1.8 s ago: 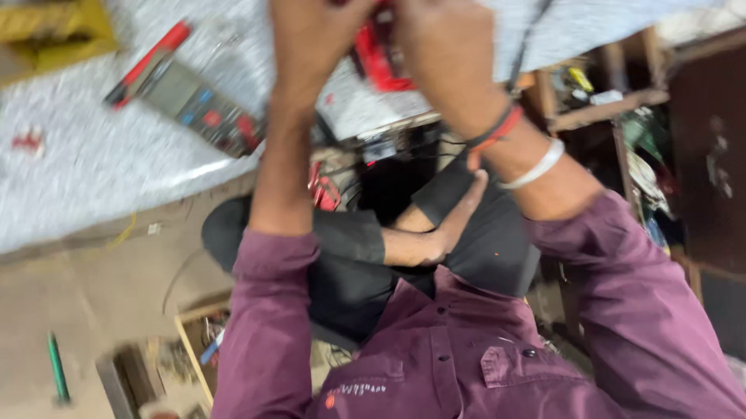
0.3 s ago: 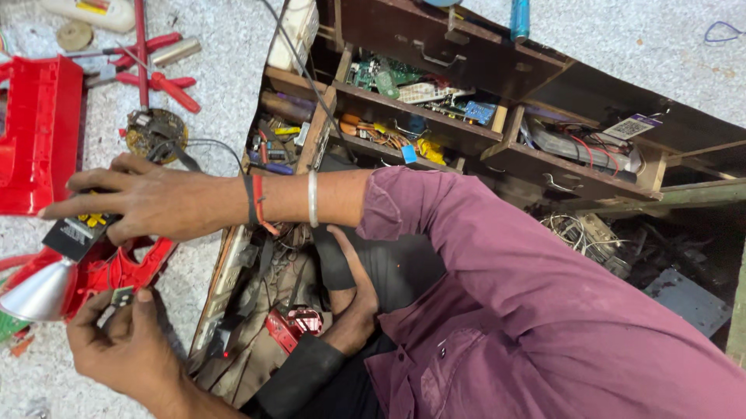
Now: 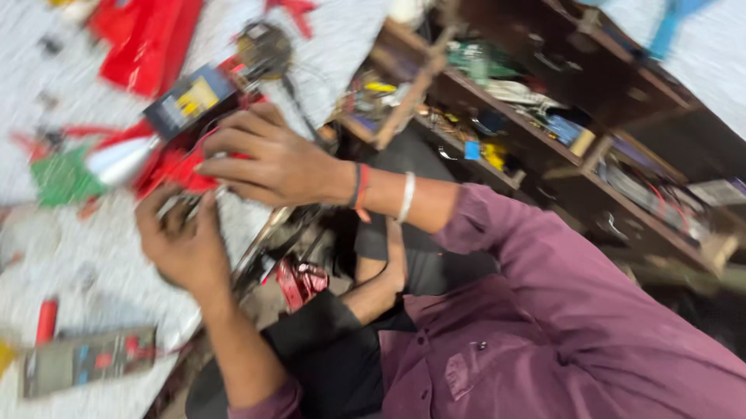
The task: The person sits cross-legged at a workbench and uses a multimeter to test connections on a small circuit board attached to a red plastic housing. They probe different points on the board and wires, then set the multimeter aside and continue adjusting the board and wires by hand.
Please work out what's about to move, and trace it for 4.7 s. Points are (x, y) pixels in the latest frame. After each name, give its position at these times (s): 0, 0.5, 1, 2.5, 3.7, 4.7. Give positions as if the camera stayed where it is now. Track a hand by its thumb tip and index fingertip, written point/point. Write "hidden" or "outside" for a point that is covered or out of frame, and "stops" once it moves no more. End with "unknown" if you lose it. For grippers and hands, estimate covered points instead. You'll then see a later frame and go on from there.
red plastic torch housing with battery and reflector: (175, 142) (170, 232) stops
small switch circuit board: (186, 200) (193, 202) (206, 191) (215, 185) stops
left hand: (214, 203)/(175, 194) (213, 197)/(181, 190) (212, 194)/(189, 191) (225, 190)/(197, 190) (229, 191)/(202, 191) (229, 186)/(209, 187)
right hand: (222, 187)/(203, 168) (218, 198)/(202, 190) (223, 192)/(208, 184) (228, 190)/(220, 183) stops

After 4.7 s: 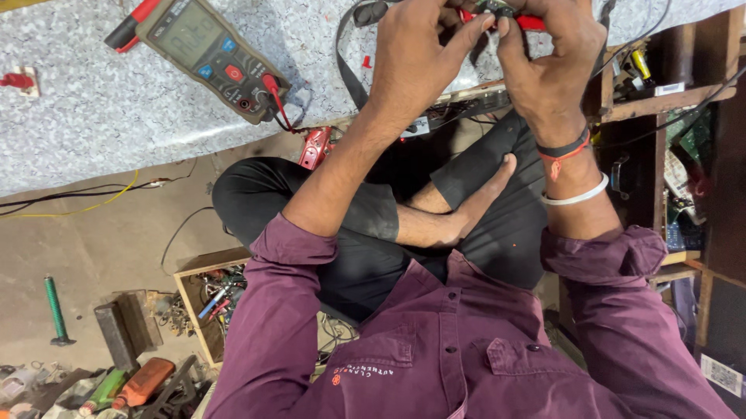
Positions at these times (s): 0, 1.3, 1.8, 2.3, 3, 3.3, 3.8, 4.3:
left hand: (490, 20)/outside (473, 10)/(452, 0) outside/(457, 4) outside/(458, 1) (481, 8)/outside (481, 9)/(476, 2) (479, 5)/outside (473, 3)/(466, 5)
right hand: (509, 20)/(514, 5) (511, 26)/(525, 9) (514, 21)/(531, 8) (508, 28)/(514, 11) (513, 28)/(515, 12) (520, 22)/(524, 15) (535, 18)/(527, 7) (531, 19)/(528, 4)

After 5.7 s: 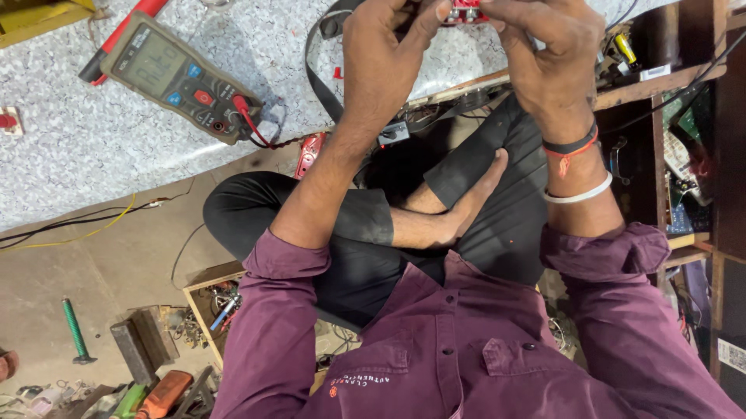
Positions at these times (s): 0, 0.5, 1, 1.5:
right hand: (504, 18)/(488, 8) (502, 19)/(492, 3) (501, 25)/outside (506, 27)/outside

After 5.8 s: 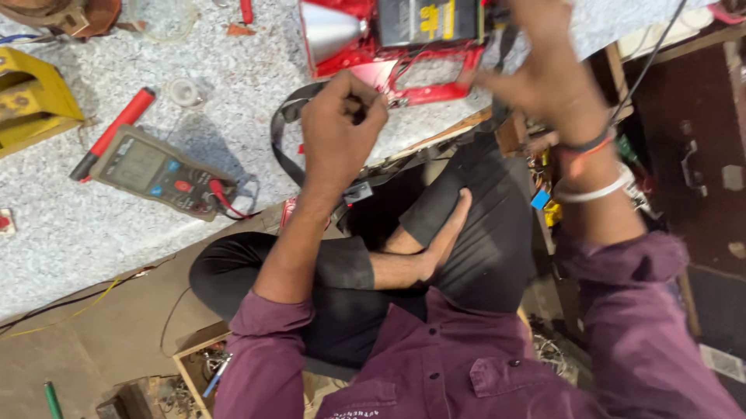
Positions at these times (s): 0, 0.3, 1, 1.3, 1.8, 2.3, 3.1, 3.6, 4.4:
red plastic torch housing with battery and reflector: (396, 37) (383, 70) (401, 60) (406, 60) (412, 46) (418, 62) (388, 66) (400, 54) (400, 54)
small switch circuit board: (392, 99) (364, 125) (357, 86) (357, 86) (357, 86) (357, 86) (366, 119) (382, 118) (358, 113)
left hand: (385, 99)/(371, 104) (348, 121)/(337, 123) (310, 90)/(297, 62) (300, 117)/(275, 84) (260, 100)/(244, 66) (271, 116)/(270, 94) (360, 113)/(350, 98) (376, 123)/(374, 102) (348, 115)/(340, 96)
right hand: (461, 78)/outside (425, 156)/(471, 50) (422, 132)/(473, 33) (429, 126)/(472, 37) (437, 118)/(482, 35) (428, 123)/(480, 28) (411, 135)/(471, 43) (382, 129)/(389, 113) (396, 107)/(400, 97)

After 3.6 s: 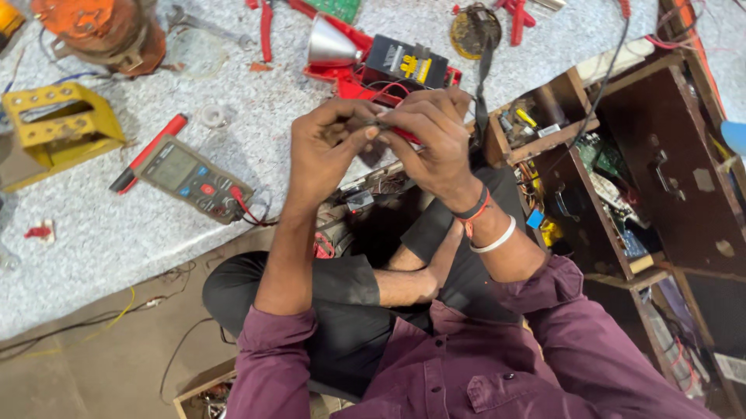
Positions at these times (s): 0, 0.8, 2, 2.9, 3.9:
small switch circuit board: (379, 121) (359, 120) (367, 111) (366, 118) (364, 118)
left hand: (374, 129)/(372, 112) (351, 125)/(344, 109) (360, 115)/(353, 108) (350, 107)/(351, 107) (359, 124)/(349, 110)
right hand: (380, 132)/(384, 117) (391, 118)/(393, 107) (379, 119)/(382, 111) stops

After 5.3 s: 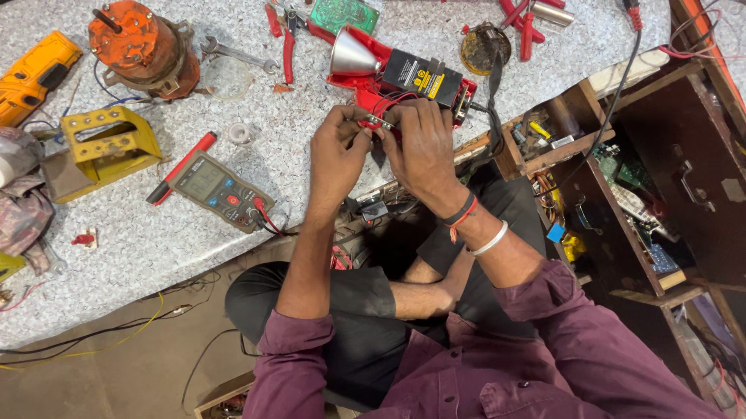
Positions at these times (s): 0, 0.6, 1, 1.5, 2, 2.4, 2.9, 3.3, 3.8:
left hand: (369, 131)/(365, 115) (371, 123)/(374, 122) (373, 128)/(377, 128) (376, 134)/(378, 134) (376, 137)/(379, 134) (371, 127)/(382, 136) (382, 148)/(382, 136) (381, 142)/(381, 133) (356, 121)/(357, 107)
right hand: (382, 131)/(396, 117) (393, 130)/(404, 119) (391, 136)/(392, 126) (387, 143)/(390, 131) (384, 144)/(385, 133) (384, 139)/(391, 126) (384, 133)/(397, 125) (384, 137)/(397, 123) (383, 131)/(384, 116)

